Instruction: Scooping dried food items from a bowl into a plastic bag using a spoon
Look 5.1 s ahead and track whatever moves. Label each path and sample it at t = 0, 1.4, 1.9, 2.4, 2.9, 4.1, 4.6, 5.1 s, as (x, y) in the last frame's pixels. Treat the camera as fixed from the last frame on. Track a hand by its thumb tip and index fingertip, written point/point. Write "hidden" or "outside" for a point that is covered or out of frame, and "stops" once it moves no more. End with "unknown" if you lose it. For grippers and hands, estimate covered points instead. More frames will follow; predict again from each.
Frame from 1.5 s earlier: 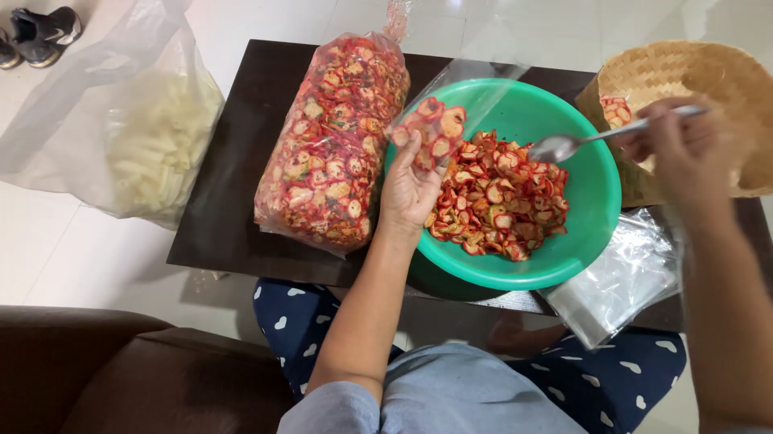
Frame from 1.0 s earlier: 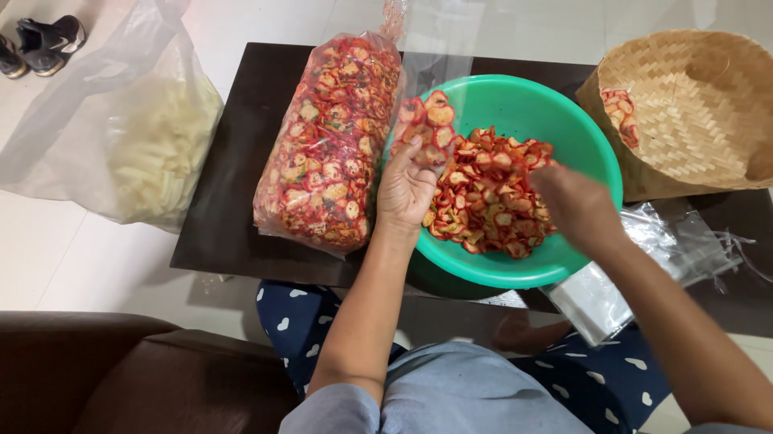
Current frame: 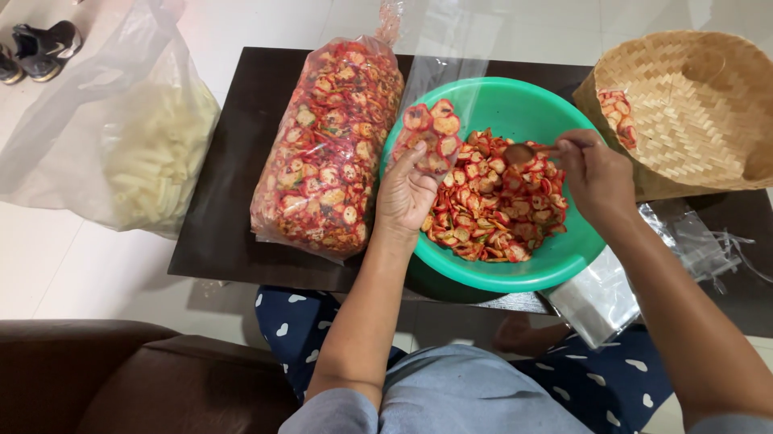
metal spoon: (541, 149) (544, 143) (512, 132) (499, 128) (498, 126) (503, 134) stops
right hand: (565, 143)/(561, 145) (594, 119)/(581, 127) (550, 106)/(544, 113) (537, 104)/(528, 108) (539, 104)/(527, 107) (540, 100)/(534, 110) (534, 103)/(527, 111) (532, 103)/(527, 110)

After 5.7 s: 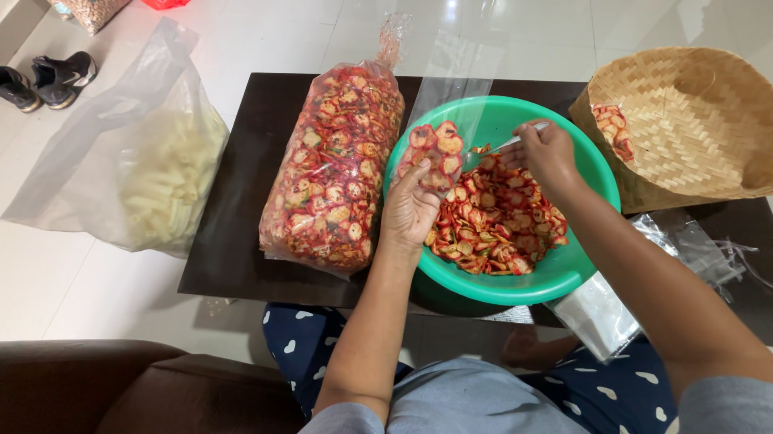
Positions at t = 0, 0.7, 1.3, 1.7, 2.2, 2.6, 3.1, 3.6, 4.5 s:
metal spoon: (493, 151) (499, 142) (489, 149) (584, 137) (658, 105) (645, 117) (583, 126) (555, 114) (617, 136)
small clear plastic bag partly filled with red chips: (440, 136) (437, 136) (425, 135) (450, 143) (489, 166) (501, 169) (503, 173) (493, 168) (443, 141)
left hand: (423, 168)/(420, 166) (425, 164)/(423, 159) (417, 163)/(414, 158) (439, 165)/(429, 156) (461, 177)/(464, 165) (466, 180)/(468, 172) (468, 182)/(471, 175) (459, 178)/(461, 169) (416, 161)/(428, 139)
right hand: (526, 125)/(520, 132) (521, 123)/(515, 129) (529, 127)/(521, 132) (637, 115)/(626, 117) (749, 66)/(729, 78) (718, 72)/(692, 93) (638, 77)/(621, 102) (602, 64)/(594, 81) (708, 109)/(685, 126)

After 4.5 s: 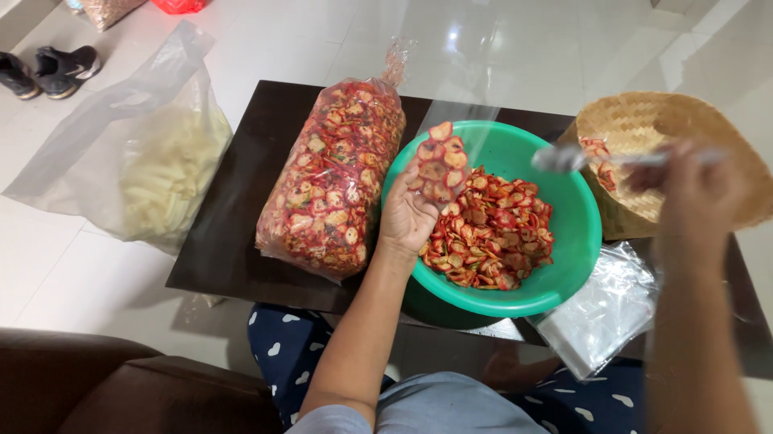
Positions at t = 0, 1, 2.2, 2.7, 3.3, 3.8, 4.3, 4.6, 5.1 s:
metal spoon: (604, 159) (514, 264) (475, 235) (484, 245) (527, 231) (512, 238) (520, 234) (588, 202) (659, 143)
small clear plastic bag partly filled with red chips: (444, 152) (454, 140) (444, 150) (443, 151) (444, 150) (444, 153) (454, 156) (479, 168) (525, 201)
left hand: (418, 169)/(430, 149) (443, 178)/(428, 149) (437, 180)/(422, 149) (435, 181)/(420, 151) (434, 181)/(421, 150) (434, 181)/(422, 151) (442, 185)/(434, 153) (461, 191)/(457, 163) (485, 221)/(490, 195)
right hand: (684, 140)/(664, 154) (533, 274)/(527, 263) (508, 231)/(498, 230) (522, 235)/(511, 233) (561, 233)/(554, 230) (542, 226)/(536, 231) (565, 214)/(553, 222) (652, 178)/(643, 183) (741, 103)/(725, 120)

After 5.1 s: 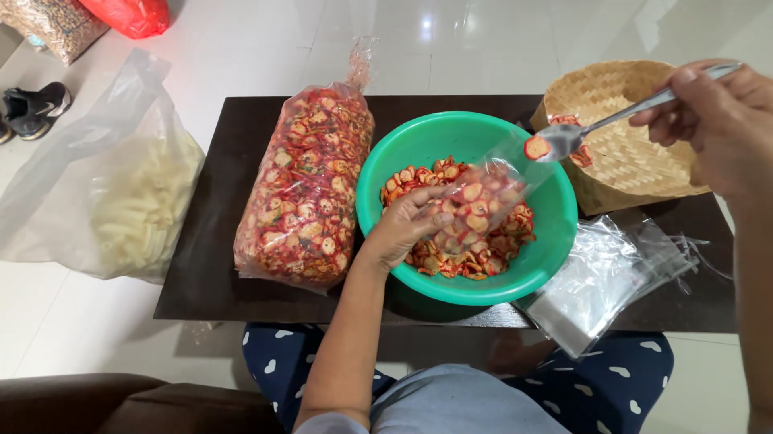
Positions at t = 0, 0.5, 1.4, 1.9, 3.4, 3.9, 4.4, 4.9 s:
metal spoon: (606, 121) (560, 161) (537, 163) (563, 110) (511, 188) (517, 195) (498, 202) (515, 196)
small clear plastic bag partly filled with red chips: (487, 193) (485, 210) (481, 207) (465, 182) (410, 157) (416, 161) stops
left hand: (450, 218)/(453, 191) (457, 226)/(463, 201) (452, 223)/(457, 199) (442, 207)/(442, 180) (408, 174)/(394, 148) (412, 178)/(398, 155) (419, 183)/(405, 153) (417, 180)/(407, 156)
right hand: (677, 73)/(665, 91) (598, 113)/(584, 141) (572, 123)/(579, 160) (620, 61)/(606, 72) (548, 184)/(544, 182) (549, 174)/(543, 181) (526, 176)/(517, 184) (550, 170)/(541, 182)

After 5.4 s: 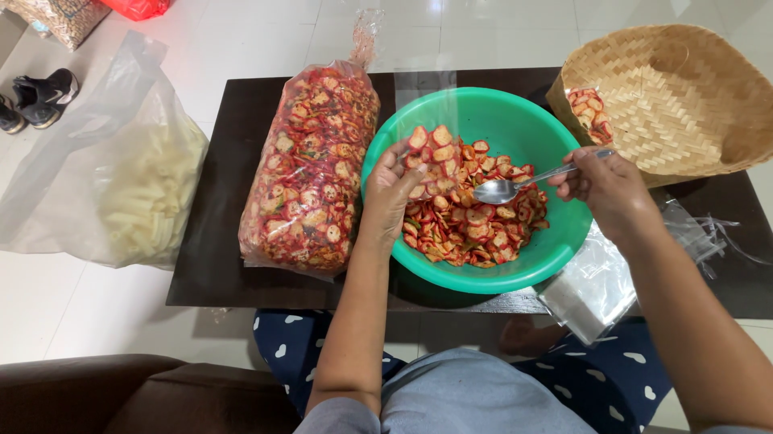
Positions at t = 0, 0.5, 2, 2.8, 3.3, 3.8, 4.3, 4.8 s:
metal spoon: (531, 180) (543, 193) (532, 179) (590, 115) (535, 125) (524, 106) (524, 102) (616, 71)
small clear plastic bag partly filled with red chips: (430, 145) (432, 148) (440, 155) (484, 185) (481, 188) (473, 183) (468, 183) (446, 162)
left hand: (425, 166)/(415, 138) (425, 167)/(416, 141) (432, 174)/(425, 144) (455, 208)/(467, 182) (451, 207)/(461, 178) (442, 204)/(455, 172) (442, 203)/(454, 174) (434, 185)/(429, 153)
right hand: (580, 150)/(566, 163) (577, 158)/(570, 172) (571, 142)/(564, 156) (648, 61)/(634, 88) (567, 77)/(557, 117) (561, 48)/(551, 73) (566, 37)/(552, 69) (711, 24)/(691, 39)

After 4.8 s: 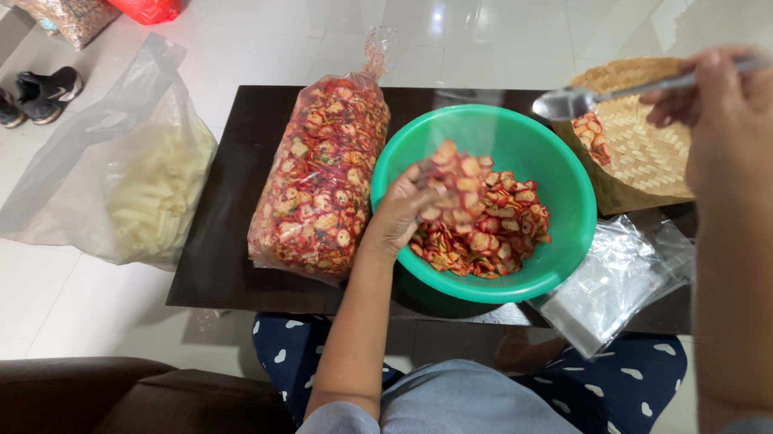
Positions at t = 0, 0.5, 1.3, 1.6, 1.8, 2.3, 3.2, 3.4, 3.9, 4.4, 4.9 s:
metal spoon: (622, 93) (545, 198) (543, 244) (520, 244) (513, 242) (496, 248) (503, 240) (505, 238) (505, 235) (492, 235) (498, 235)
small clear plastic bag partly filled with red chips: (457, 171) (428, 160) (432, 160) stops
left hand: (445, 193)/(440, 162) (425, 169)/(410, 146) (428, 170)/(420, 153) (428, 170)/(420, 153) (428, 170)/(420, 153) (429, 169)/(422, 151) (428, 170)/(417, 150) (428, 169)/(418, 149) (428, 170)/(419, 150) (431, 171)/(420, 151) (431, 172)/(425, 153)
right hand: (710, 54)/(691, 66) (592, 191)/(580, 193) (582, 226)/(572, 232) (554, 222)/(547, 232) (543, 223)/(538, 234) (521, 262)/(516, 250) (528, 246)/(523, 241) (532, 236)/(527, 231) (537, 225)/(530, 226) (518, 220)/(508, 218) (535, 207)/(524, 217)

